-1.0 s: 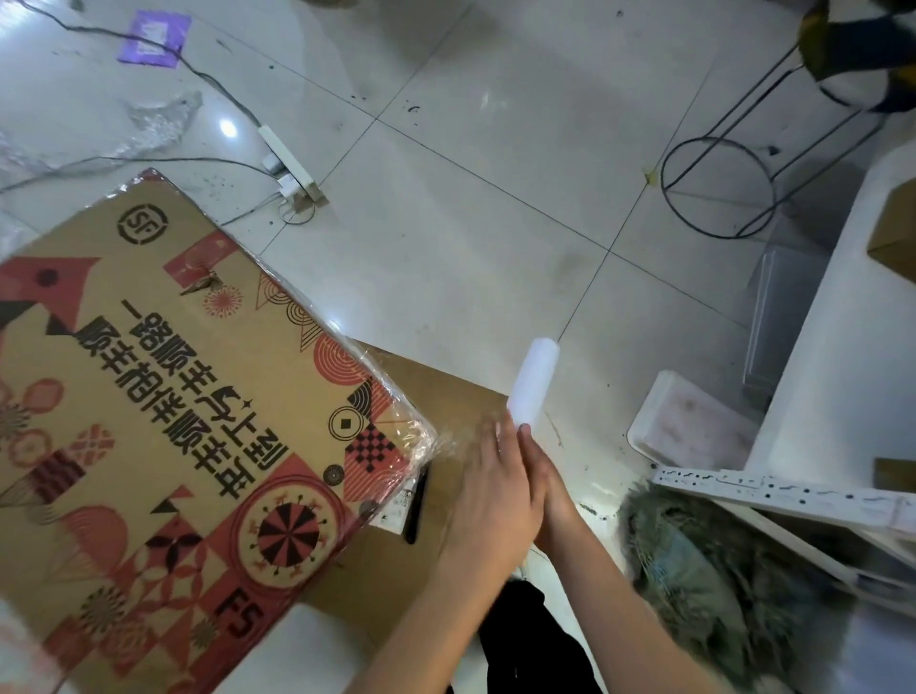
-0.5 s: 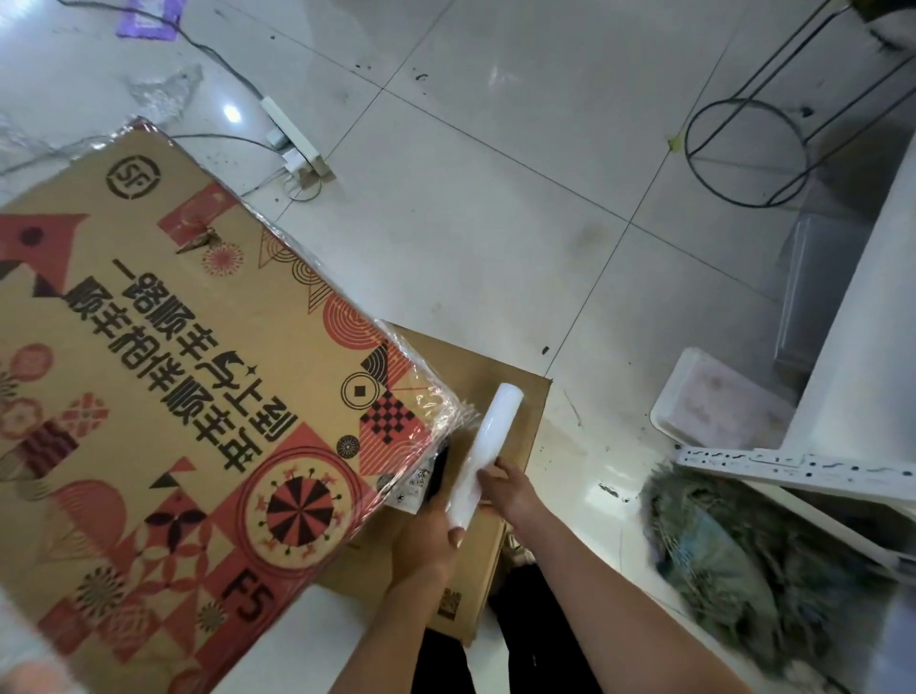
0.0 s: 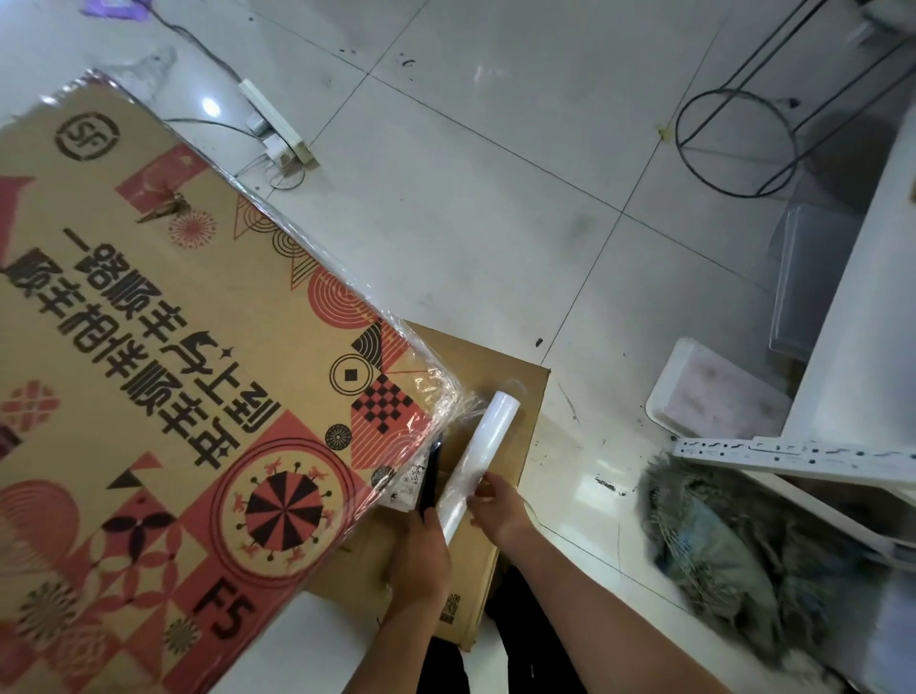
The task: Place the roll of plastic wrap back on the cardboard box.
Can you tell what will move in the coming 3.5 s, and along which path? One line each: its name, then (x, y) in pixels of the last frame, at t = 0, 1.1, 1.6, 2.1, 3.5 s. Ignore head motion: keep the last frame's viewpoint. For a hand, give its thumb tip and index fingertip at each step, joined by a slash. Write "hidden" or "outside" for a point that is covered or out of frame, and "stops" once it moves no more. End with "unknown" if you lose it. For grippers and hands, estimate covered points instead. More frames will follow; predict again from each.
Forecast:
white roll of plastic wrap: (472, 468) (444, 498) stops
red-patterned printed cardboard box: (136, 384) (136, 384) (136, 384) (136, 384) (85, 415)
left hand: (439, 536)/(432, 507) (454, 407)/(454, 360) unknown
right hand: (469, 497)/(471, 480) (452, 415)/(440, 393) unknown

